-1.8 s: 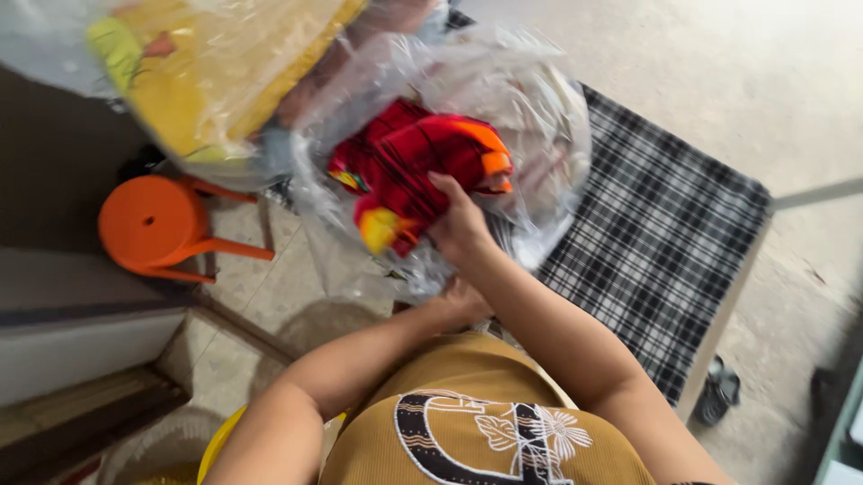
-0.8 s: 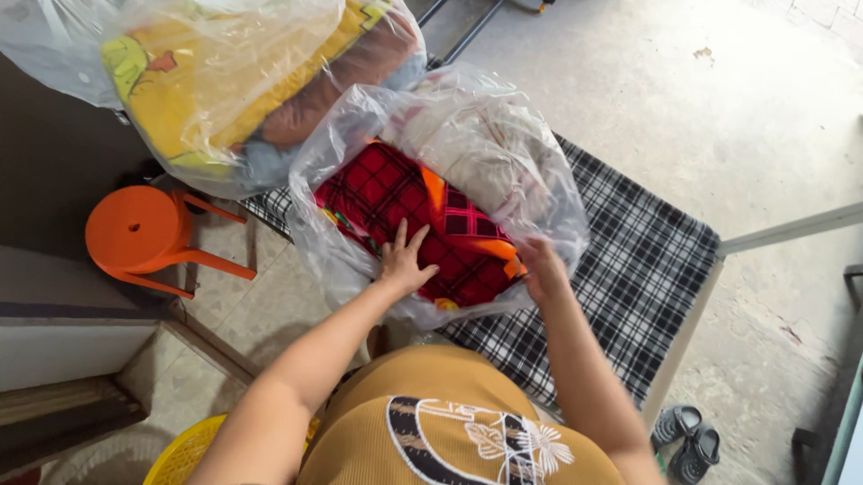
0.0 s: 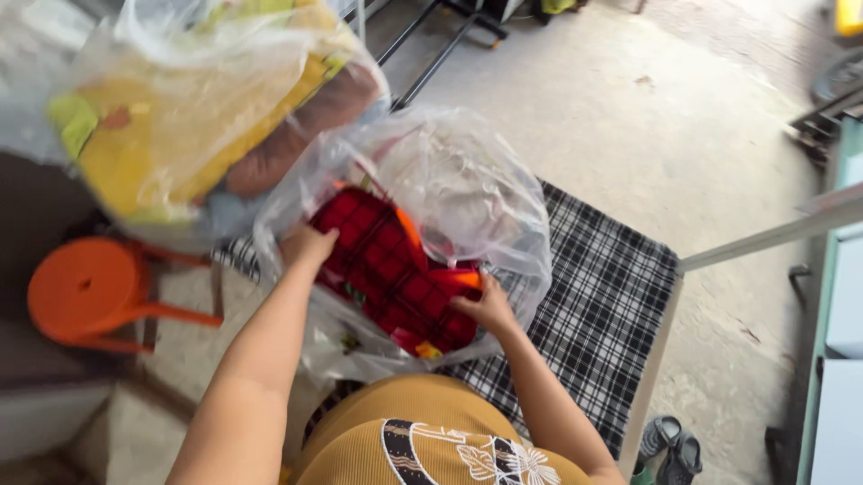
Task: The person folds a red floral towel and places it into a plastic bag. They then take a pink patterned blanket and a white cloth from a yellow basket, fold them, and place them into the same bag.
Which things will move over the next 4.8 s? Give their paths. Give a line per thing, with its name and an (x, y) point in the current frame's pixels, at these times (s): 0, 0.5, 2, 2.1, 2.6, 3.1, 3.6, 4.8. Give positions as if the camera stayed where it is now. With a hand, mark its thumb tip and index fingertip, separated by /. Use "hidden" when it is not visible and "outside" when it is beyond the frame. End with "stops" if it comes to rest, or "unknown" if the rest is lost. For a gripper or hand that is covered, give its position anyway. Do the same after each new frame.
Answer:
clear plastic bag: (411, 236) (411, 236) (421, 227) (411, 227) (432, 223) (451, 259) (436, 245) (463, 231)
left hand: (339, 233)/(305, 223) (359, 220)/(338, 198) (415, 196)/(413, 179) (399, 179)/(393, 157) (334, 181)/(320, 147) (425, 229)/(420, 211) (479, 228)/(473, 219) (515, 261)/(517, 240)
right hand: (454, 305)/(480, 272) (456, 315)/(475, 294) (463, 258)/(500, 240) (459, 247)/(481, 226) (483, 266)/(489, 261) (603, 199)/(594, 193) (542, 210)/(522, 202) (557, 244)/(555, 223)

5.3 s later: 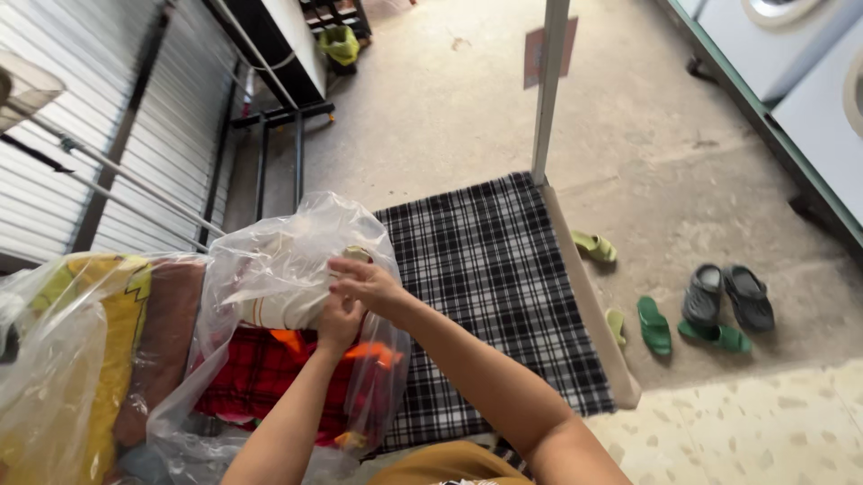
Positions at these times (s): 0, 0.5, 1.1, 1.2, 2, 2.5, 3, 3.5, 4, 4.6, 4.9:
red plaid floral towel: (276, 380) (276, 380) (276, 380) (276, 380) (276, 380) (203, 429) (167, 465) (172, 472) stops
clear plastic bag: (286, 337) (258, 364) (244, 351) (245, 352) (220, 362) (220, 362) (220, 362) (204, 378) (228, 367) (262, 331) (257, 341)
beige striped pillow: (297, 286) (297, 286) (297, 286) (297, 286) (281, 304) (254, 329) stops
left hand: (360, 302)/(356, 292) (327, 339)/(327, 329) (267, 309)/(259, 300) (264, 298)/(250, 289) (253, 284)/(243, 267) (263, 468)/(245, 445) outside outside outside outside/(235, 484) (275, 481)/(274, 476)
right hand: (335, 286)/(330, 264) (336, 313)/(327, 290) (309, 374)/(292, 357) (302, 375)/(284, 355) (327, 303)/(336, 264) (291, 409)/(264, 367) outside/(239, 450) (270, 430)/(253, 411) (319, 312)/(304, 278) (372, 310)/(362, 299) (364, 314)/(352, 296)

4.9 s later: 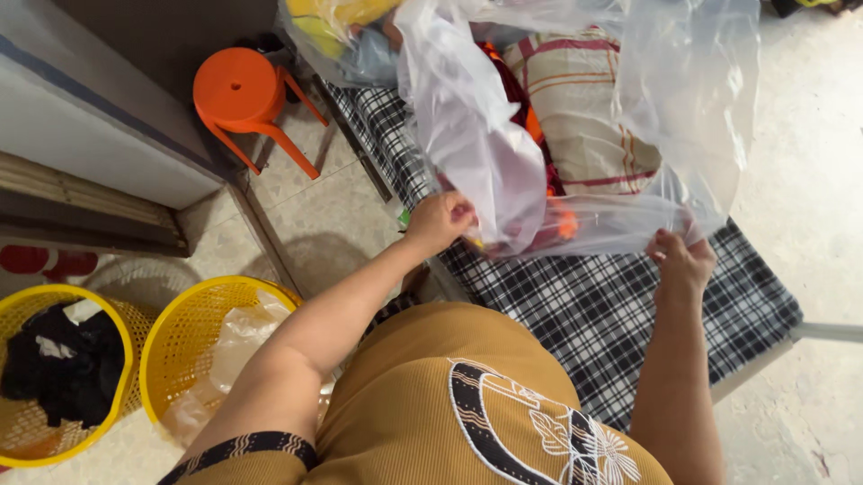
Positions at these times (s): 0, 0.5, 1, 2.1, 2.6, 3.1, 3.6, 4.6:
clear plastic bag: (573, 128) (561, 124) (541, 111) (570, 141) (573, 169) (588, 184) (616, 123) (574, 93)
left hand: (474, 215)/(471, 210) (461, 208)/(456, 202) (465, 246)/(451, 228) (456, 252)/(481, 234) (425, 59)/(422, 58) (546, 93)/(539, 54) outside (492, 168)/(527, 137)
right hand: (664, 235)/(675, 213) (669, 239)/(676, 226) (665, 270)/(660, 254) (734, 225)/(743, 222) (648, 305)/(661, 326) (645, 241)/(687, 272) (722, 203)/(786, 181) (463, 213)/(479, 172)

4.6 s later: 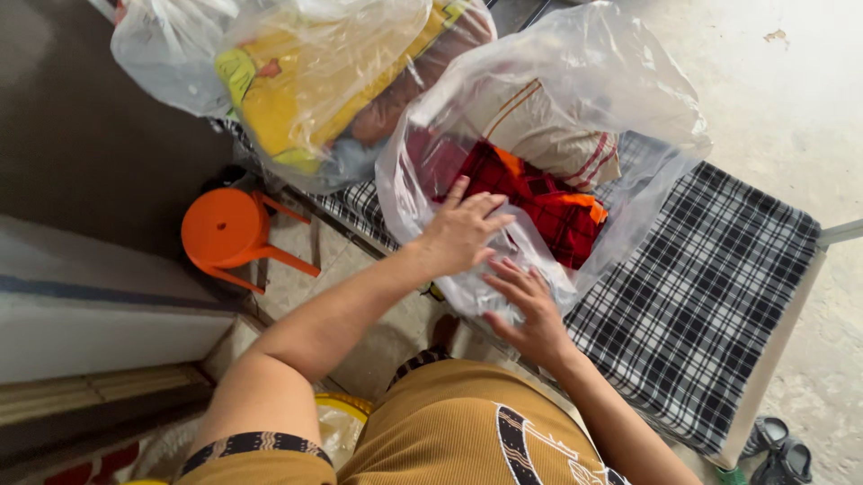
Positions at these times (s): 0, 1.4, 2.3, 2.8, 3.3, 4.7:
clear plastic bag: (533, 162) (716, 462) stops
left hand: (490, 256)/(509, 216) outside outside outside outside outside
right hand: (483, 318)/(481, 275) outside outside outside outside outside

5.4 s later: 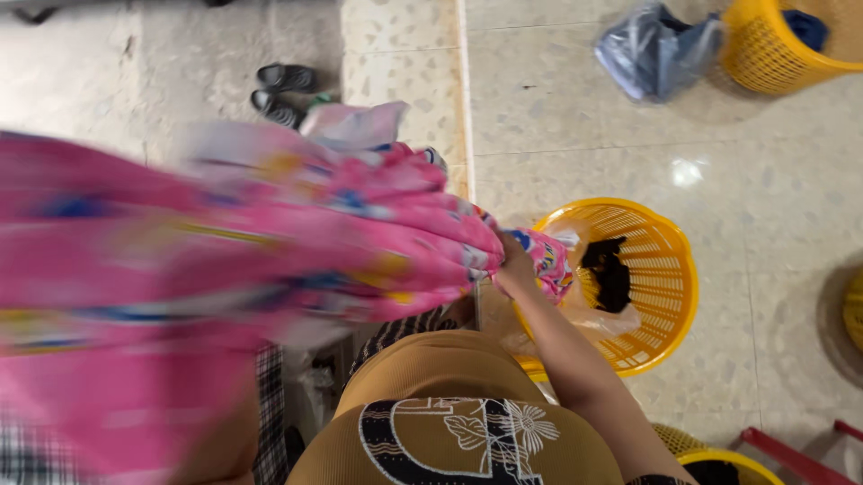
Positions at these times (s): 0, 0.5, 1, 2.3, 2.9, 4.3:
pink patterned blanket: (297, 236) (265, 285) (272, 353) (171, 397) (137, 370) outside
white cloth: hidden (549, 235) (549, 235) (480, 228) (476, 217) outside
left hand: (202, 234)/(163, 216) (155, 341)/(106, 348) (311, 340)/(265, 344) (272, 400)/(251, 392) (231, 384)/(193, 388) outside
right hand: (476, 267)/(492, 233) (374, 271)/(387, 217) (258, 415)/(211, 405) (551, 272)/(550, 249) (560, 269)/(560, 246) (65, 219)/(38, 221)

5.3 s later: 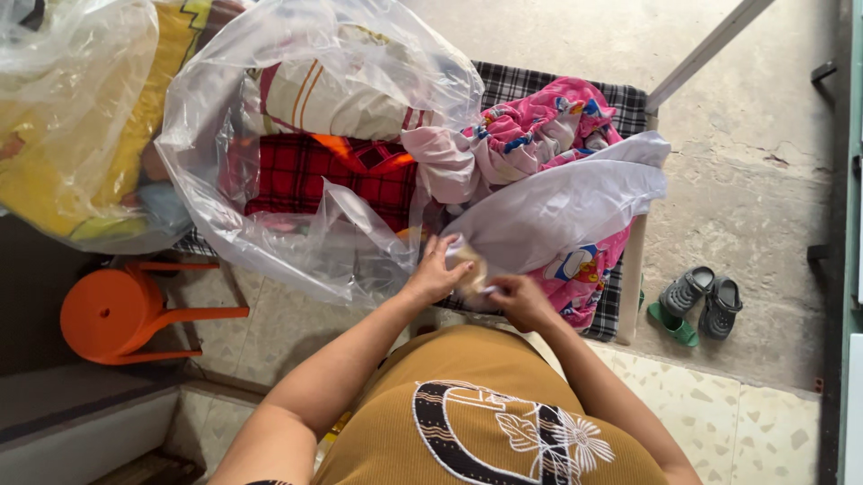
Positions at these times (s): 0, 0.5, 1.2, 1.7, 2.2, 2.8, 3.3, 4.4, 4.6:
white cloth: (560, 209) (542, 212) (541, 224) (600, 208) (680, 156) (660, 268) (725, 53) (526, 222) (533, 209)
left hand: (471, 265)/(454, 236) (463, 290)/(446, 244) (506, 234)/(507, 231) (544, 134)/(537, 115) (577, 9)/outside (475, 160)/(453, 113) unknown
right hand: (489, 296)/(484, 288) (493, 297)/(489, 284) (552, 255)/(545, 254) (697, 208)/(729, 180) outside outside outside (580, 329)/(581, 321) (547, 303)/(546, 295)

